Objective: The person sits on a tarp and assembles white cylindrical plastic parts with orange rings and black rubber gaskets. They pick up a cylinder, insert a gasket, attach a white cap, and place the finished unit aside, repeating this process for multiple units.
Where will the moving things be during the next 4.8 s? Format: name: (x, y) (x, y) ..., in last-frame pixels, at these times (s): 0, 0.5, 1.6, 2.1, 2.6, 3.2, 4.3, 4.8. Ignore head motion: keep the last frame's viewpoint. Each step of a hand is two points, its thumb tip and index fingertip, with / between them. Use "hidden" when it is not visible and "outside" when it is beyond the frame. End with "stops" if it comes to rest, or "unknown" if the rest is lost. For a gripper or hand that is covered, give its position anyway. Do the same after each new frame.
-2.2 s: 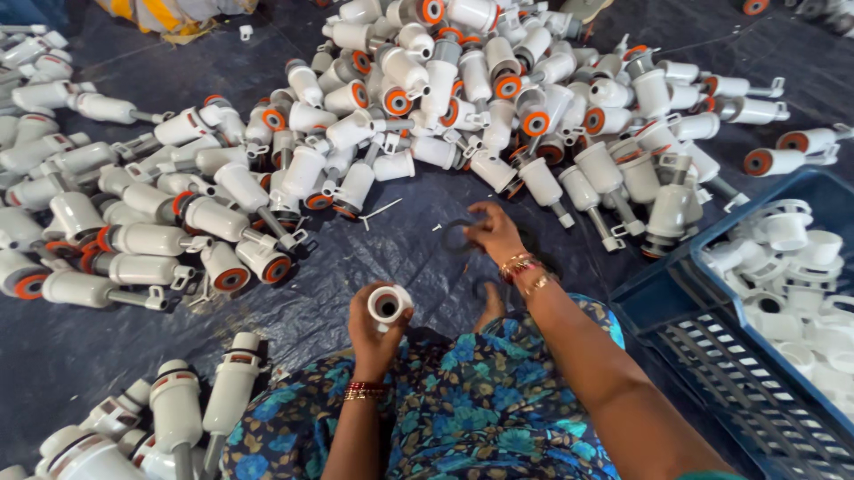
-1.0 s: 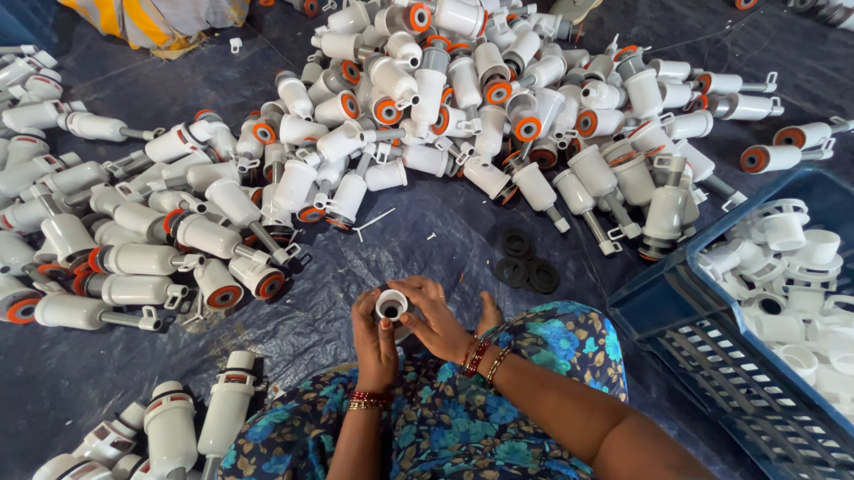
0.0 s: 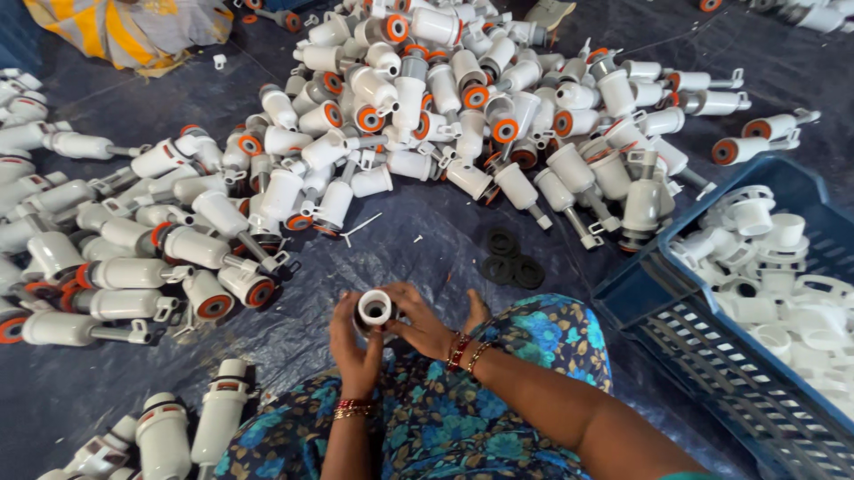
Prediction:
white valve cylinder with orange ring: (516, 185) (516, 185) (516, 185) (516, 185) (516, 185) (516, 185) (516, 185) (500, 193)
left hand: (375, 325)/(353, 298) (358, 323)/(351, 299) (360, 331)/(356, 310) (362, 332)/(351, 311) (387, 330)/(359, 307) (386, 333)/(363, 307) (335, 330)/(321, 317) (337, 334)/(327, 324)
right hand: (384, 325)/(375, 293) (384, 314)/(372, 292) (381, 332)/(372, 297) (382, 333)/(373, 301) (391, 319)/(377, 297) (390, 317)/(382, 290) (508, 222)/(530, 199) (516, 223)/(523, 213)

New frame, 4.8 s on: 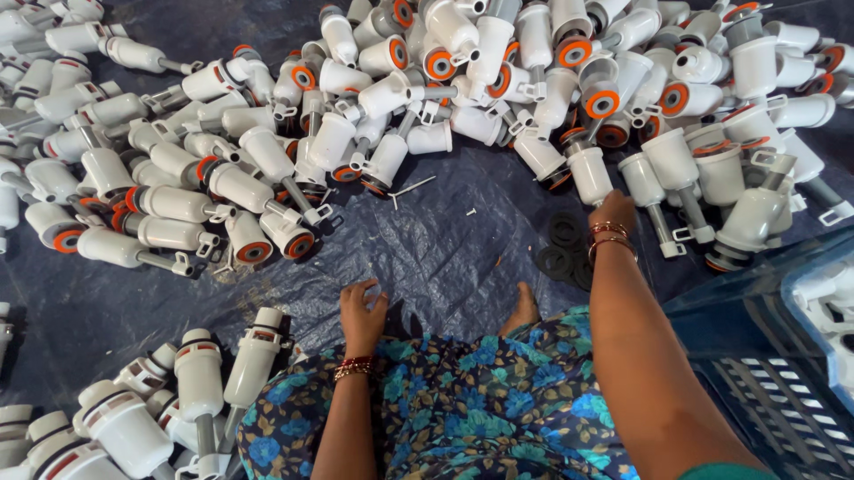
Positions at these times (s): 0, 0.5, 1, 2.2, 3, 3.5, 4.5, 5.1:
white valve cylinder with orange ring: (590, 173) (538, 217) (435, 330) (419, 282) (432, 263) stops
white threaded cap: hidden hidden hidden hidden hidden hidden (530, 241) (446, 270)
left hand: (383, 295)/(375, 283) (397, 290)/(391, 279) (401, 296)/(412, 293) (397, 297)/(393, 293) (398, 284)/(397, 283) (401, 278)/(398, 276) stops
right hand: (599, 209)/(610, 199) (548, 203)/(546, 195) (493, 248)/(492, 241) (586, 226)/(608, 203) outside (852, 339)/outside (510, 255)/(501, 235) (465, 277)/(461, 252)

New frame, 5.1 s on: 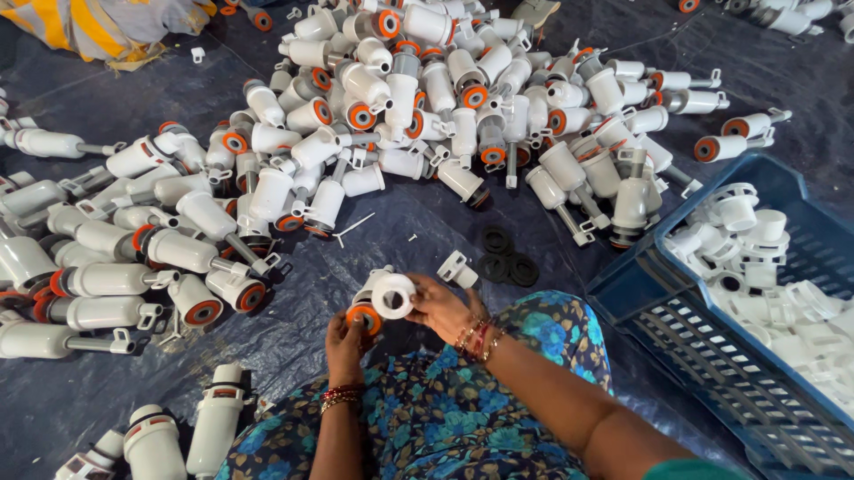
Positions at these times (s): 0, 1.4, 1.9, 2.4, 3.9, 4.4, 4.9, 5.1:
white threaded cap: (392, 296) (391, 332) (389, 333) (393, 343) (388, 335) (388, 339) (380, 328) (381, 329)
left hand: (356, 315)/(353, 310) (373, 320)/(374, 306) (372, 320)/(377, 307) (378, 325)/(383, 315) (373, 323)/(373, 315) (373, 325)/(370, 316) (360, 321)/(366, 313) (362, 321)/(364, 314)
right hand: (410, 298)/(403, 278) (396, 310)/(391, 297) (393, 317)/(391, 299) (389, 326)/(391, 309) (394, 315)/(396, 301) (390, 322)/(391, 307) stops

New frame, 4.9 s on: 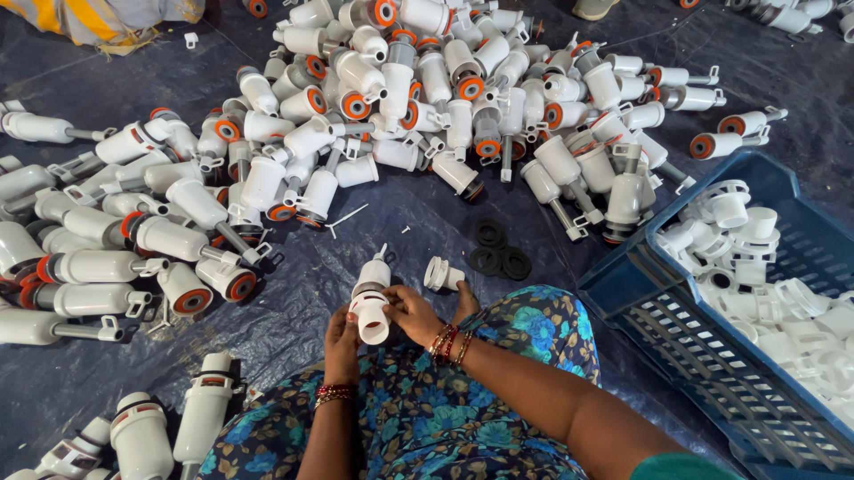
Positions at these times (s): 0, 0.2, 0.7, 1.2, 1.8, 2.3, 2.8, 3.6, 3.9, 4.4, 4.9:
white valve cylinder with orange ring: (374, 280) (372, 280) (367, 278) (371, 273) (366, 276) (358, 280) (355, 282) (371, 308) (366, 298) (361, 307) (362, 312)
white threaded cap: (372, 320) (373, 320) (364, 316) (376, 321) (370, 319) (361, 319) (365, 320) (310, 339) (291, 327) (305, 315) (302, 312)
left hand: (352, 313)/(358, 305) (353, 313)/(356, 305) (344, 313)/(349, 307) (371, 324)/(360, 300) (389, 336)/(354, 301) (368, 327)/(349, 306) (376, 331)/(350, 310) (259, 342)/(312, 313) (236, 344)/(305, 307) (319, 307)/(314, 287) (327, 304)/(318, 286)
right hand: (383, 308)/(383, 295) (382, 310)/(381, 298) (381, 308)/(383, 294) (382, 307)/(382, 292) (379, 309)/(380, 298) (380, 317)/(379, 307) (383, 312)/(383, 306) (386, 329)/(377, 274) (374, 323)/(367, 279) (363, 334)/(354, 284) (367, 340)/(348, 285)

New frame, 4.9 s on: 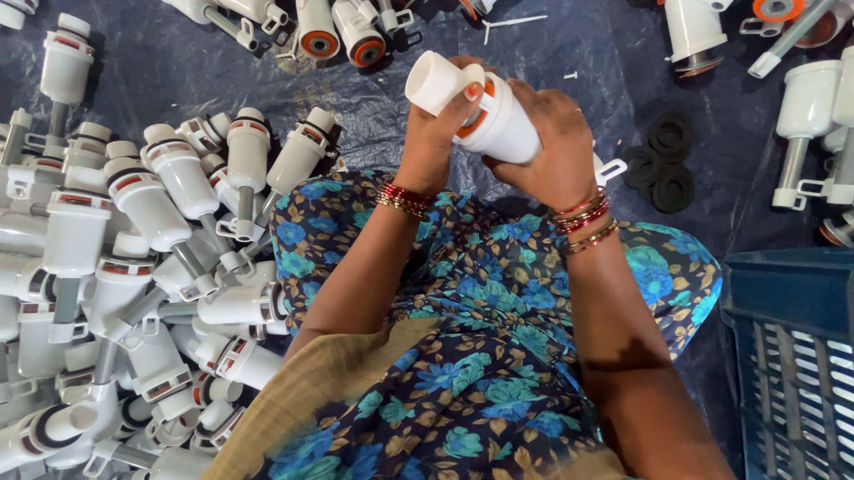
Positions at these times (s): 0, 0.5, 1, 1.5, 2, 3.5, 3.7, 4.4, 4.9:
white valve cylinder with orange ring: (504, 128) (499, 132) (498, 142) (503, 151) (498, 144) (506, 147) (497, 149) (496, 159) (498, 149)
white threaded cap: (443, 88) (447, 85) (458, 88) (462, 103) (452, 104) (475, 96) (459, 106) (455, 118) (460, 114)
left hand: (475, 94)/(476, 66) (485, 88)/(482, 67) (495, 100)/(476, 65) (489, 123)/(484, 81) (487, 117)/(471, 82) (509, 131)/(484, 63) (499, 116)/(479, 86) (488, 129)/(473, 97) (497, 129)/(476, 91)
right hand: (489, 162)/(509, 85) (468, 168)/(514, 85) (465, 179)/(498, 99) (471, 192)/(491, 112) (471, 169)/(503, 105) (473, 188)/(501, 109) (468, 181)/(498, 108) (468, 200)/(494, 119) (463, 175)/(492, 110)

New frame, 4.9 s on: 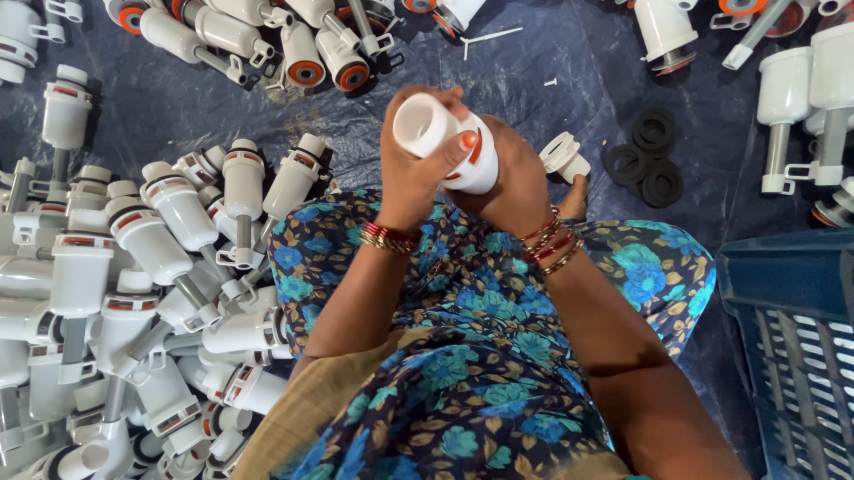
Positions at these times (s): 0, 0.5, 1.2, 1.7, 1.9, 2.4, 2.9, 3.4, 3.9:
white valve cylinder with orange ring: (472, 160) (468, 178) (480, 196) (469, 166) (467, 174) (482, 213) (454, 126) (470, 149) (477, 149)
white threaded cap: (430, 131) (432, 140) (440, 170) (428, 148) (429, 158) (443, 206) (440, 121) (469, 141) (477, 141)
left hand: (466, 142)/(444, 108) (481, 159)/(463, 119) (471, 192)/(468, 151) (461, 137)/(433, 116) (459, 150)/(439, 129) (482, 226)/(475, 190) (470, 138)/(444, 108) (492, 157)/(472, 120) (493, 162)/(480, 121)
right hand: (444, 188)/(464, 123) (456, 226)/(469, 125) (461, 239)/(450, 167) (442, 193)/(474, 129) (441, 204)/(472, 132) (461, 255)/(452, 179) (585, 95)/(606, 76) (610, 139)/(640, 120) (671, 122)/(677, 116)

